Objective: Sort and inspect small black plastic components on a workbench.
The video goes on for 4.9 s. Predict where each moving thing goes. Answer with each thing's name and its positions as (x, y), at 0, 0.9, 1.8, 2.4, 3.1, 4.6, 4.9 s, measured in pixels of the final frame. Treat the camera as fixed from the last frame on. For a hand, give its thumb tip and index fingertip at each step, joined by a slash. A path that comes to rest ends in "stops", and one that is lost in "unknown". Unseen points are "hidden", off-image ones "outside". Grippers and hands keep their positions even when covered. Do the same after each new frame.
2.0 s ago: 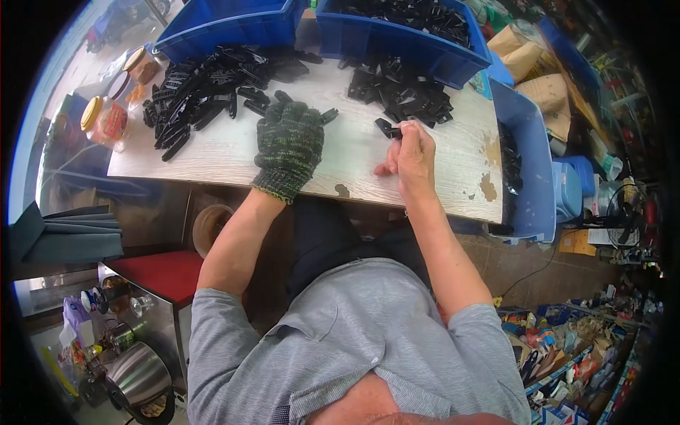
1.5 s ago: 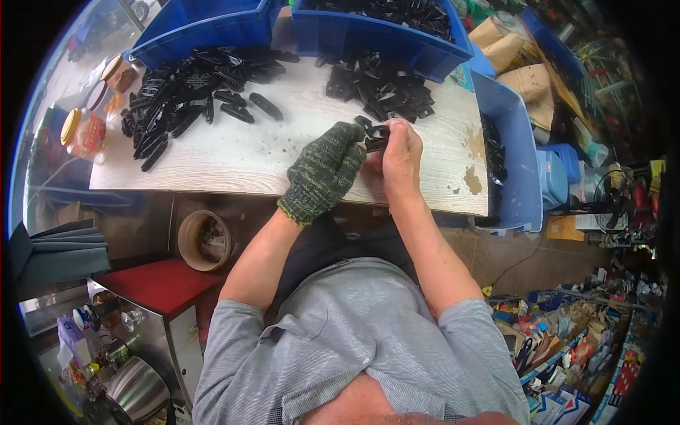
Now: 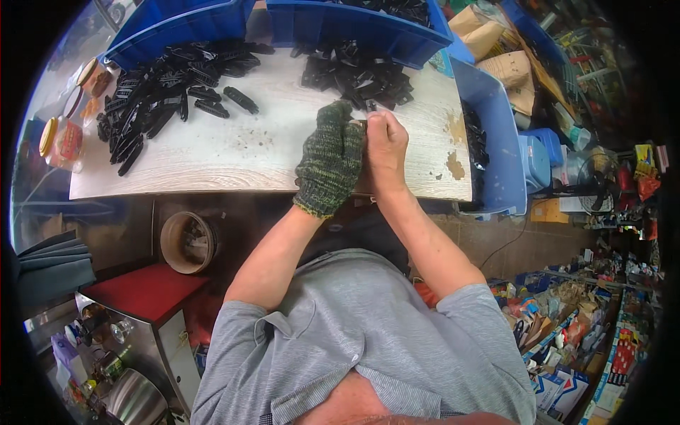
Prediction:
short black plastic clip: hidden (369, 110) (365, 125) (366, 128) stops
long black plastic piece: (211, 108) (211, 108) hidden hidden (359, 139) stops
left hand: (355, 124)/(346, 108) (359, 127)/(360, 117) (244, 113)/(224, 96) (210, 130)/(206, 124) (346, 137)/(345, 126) (347, 137)/(347, 127) (344, 134)/(341, 122)
right hand: (373, 111)/(371, 135) (389, 110)/(381, 112) (371, 113)/(367, 136) (375, 113)/(367, 135) (375, 119)/(369, 135) stops

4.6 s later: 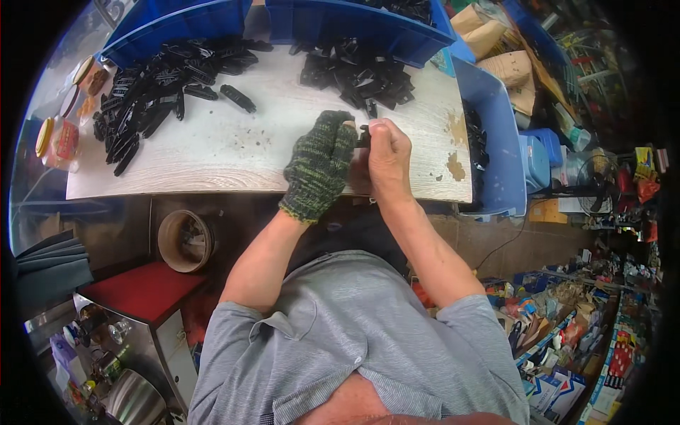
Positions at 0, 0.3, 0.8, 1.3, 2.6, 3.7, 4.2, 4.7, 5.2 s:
short black plastic clip: hidden hidden hidden hidden hidden hidden (351, 128) (362, 126) (364, 121)
long black plastic piece: (201, 92) (201, 92) (201, 92) (201, 92) (201, 92) (201, 92) (206, 98) (212, 105) (344, 139)
left hand: (348, 136)/(347, 126) (344, 133)/(341, 121) (372, 132)/(366, 118) (362, 130)/(354, 114) (253, 93)/(249, 81) (356, 126)/(355, 108) (251, 104)/(244, 91) (217, 118)/(211, 109) (331, 137)/(329, 130)
right hand: (377, 122)/(366, 135) (375, 120)/(367, 137) (382, 119)/(381, 141) (385, 119)/(381, 137) (402, 107)/(406, 114) (364, 115)/(361, 127) (354, 114)/(348, 129) (370, 112)/(361, 125) (376, 107)/(361, 123)

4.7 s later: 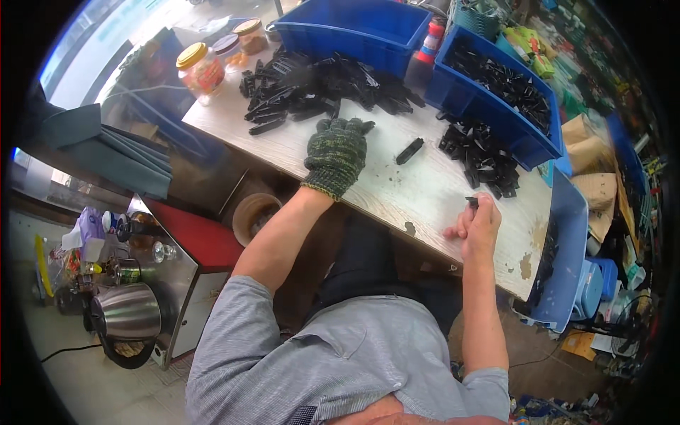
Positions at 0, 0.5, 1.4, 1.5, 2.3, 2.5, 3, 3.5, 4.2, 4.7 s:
long black plastic piece: (364, 126) (463, 206) (472, 207) (469, 207) hidden hidden hidden hidden hidden hidden
long black plastic piece: (409, 151) (409, 151) (409, 151) (409, 151) (420, 146) (415, 136) (422, 151) (411, 152) (411, 152) (431, 160)
short black plastic clip: hidden hidden hidden hidden hidden hidden hidden hidden (489, 188) (480, 200)
left hand: (362, 139)/(358, 129) (450, 201)/(449, 194) (458, 194)/(463, 181) (451, 187)/(458, 173) (411, 151)/(420, 141) (412, 151)/(418, 137) (416, 161)/(420, 145) (439, 185)/(442, 170) (475, 207)/(479, 194) (422, 172)/(422, 159)
right hand: (482, 193)/(471, 201) (488, 191)/(473, 199) (484, 201)/(475, 213) (486, 200)/(476, 212) (503, 188)/(505, 188) (497, 185)/(498, 189) (494, 184)/(494, 188) (493, 184)/(493, 188) (485, 188)/(475, 204) (492, 193)/(478, 206)

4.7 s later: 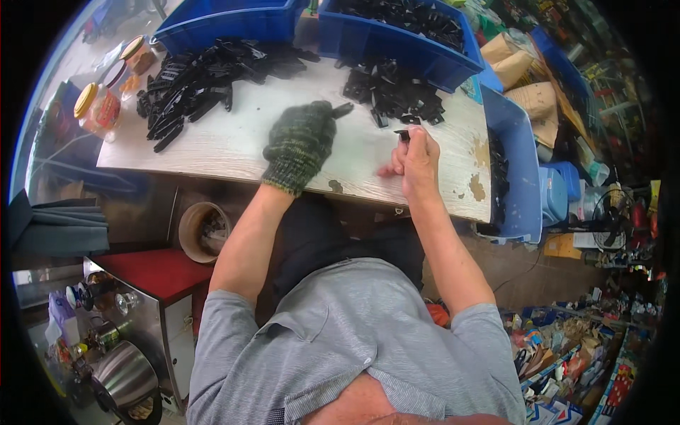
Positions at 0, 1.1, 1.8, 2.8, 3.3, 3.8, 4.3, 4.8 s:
long black plastic piece: (338, 112) (396, 144) hidden (438, 135) hidden hidden hidden hidden
short black plastic clip: (403, 135) (404, 137) hidden (450, 137) hidden hidden hidden hidden
long black plastic piece: hidden hidden hidden (287, 105) (321, 116) (314, 117) (314, 117) (327, 114)
left hand: (332, 126)/(328, 113) (383, 150)/(381, 132) (399, 139)/(397, 130) (279, 125)/(277, 110) (302, 124)/(302, 110) (355, 144)/(351, 126) (389, 149)/(381, 142) (319, 123)/(315, 112)
right hand: (413, 125)/(402, 142) (416, 132)/(406, 148) (418, 135)/(411, 151) (458, 131)/(448, 141) (436, 122)/(439, 121) (406, 122)/(413, 124) (391, 128)/(390, 141) (405, 125)/(397, 140)

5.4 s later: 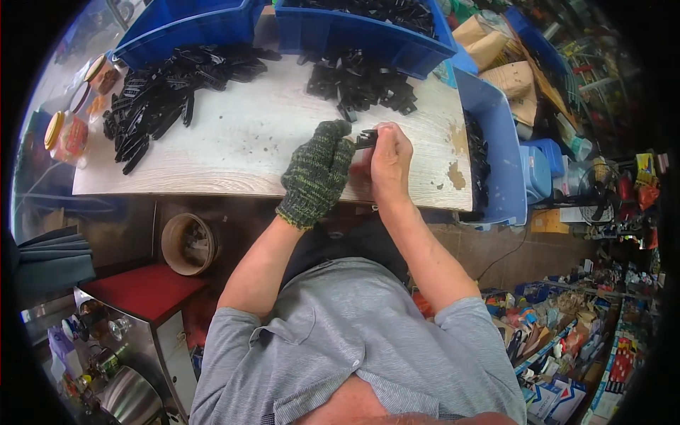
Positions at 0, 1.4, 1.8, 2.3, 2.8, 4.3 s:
short black plastic clip: hidden (403, 114) (387, 124) (378, 127) hidden (365, 134)
long black plastic piece: (188, 109) (188, 109) (188, 109) (188, 109) (188, 109) (236, 108)
left hand: (347, 142)/(346, 126) (360, 157)/(356, 135) (379, 137)/(372, 116) (378, 138)/(370, 112) (358, 143)/(350, 114) (227, 116)/(223, 111)
right hand: (384, 126)/(371, 137) (406, 110)/(413, 116) (396, 111)/(393, 122) (382, 116)/(380, 127) (363, 115)/(367, 138) (375, 121)/(363, 135)

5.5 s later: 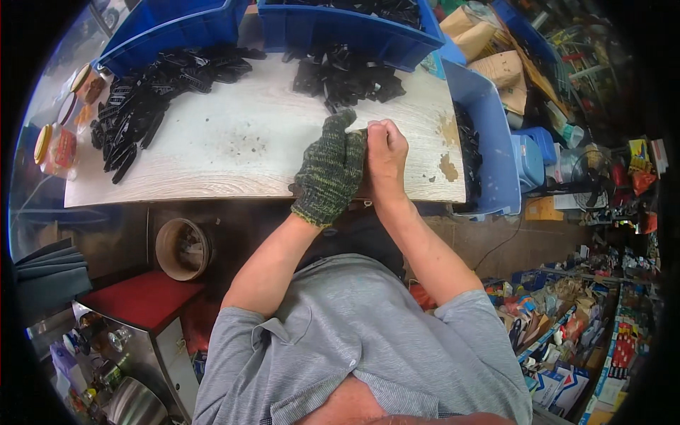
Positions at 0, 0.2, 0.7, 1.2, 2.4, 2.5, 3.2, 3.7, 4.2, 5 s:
long black plastic piece: (341, 131) (363, 137) hidden hidden hidden hidden hidden hidden hidden hidden
short black plastic clip: hidden hidden hidden (390, 88) (367, 110) (365, 112) (364, 118) (363, 120) (367, 119) (370, 124)
long black plastic piece: hidden hidden hidden hidden hidden hidden hidden hidden (266, 112) (366, 129)
left hand: (354, 139)/(347, 116) (353, 140)/(348, 118) (363, 150)/(357, 129) (365, 153)/(360, 132) (362, 117)/(362, 108) (359, 111)/(359, 106) (240, 81)/(224, 71) (244, 88)/(233, 79) (255, 123)/(252, 111) (360, 135)/(355, 115)
right hand: (373, 123)/(365, 136) (382, 120)/(374, 134) (421, 90)/(419, 98) (389, 87)/(395, 94) (363, 108)/(362, 116) (362, 106)/(359, 113) (373, 105)/(361, 124) (376, 106)/(363, 125) (381, 106)/(364, 123) (382, 113)/(371, 132)

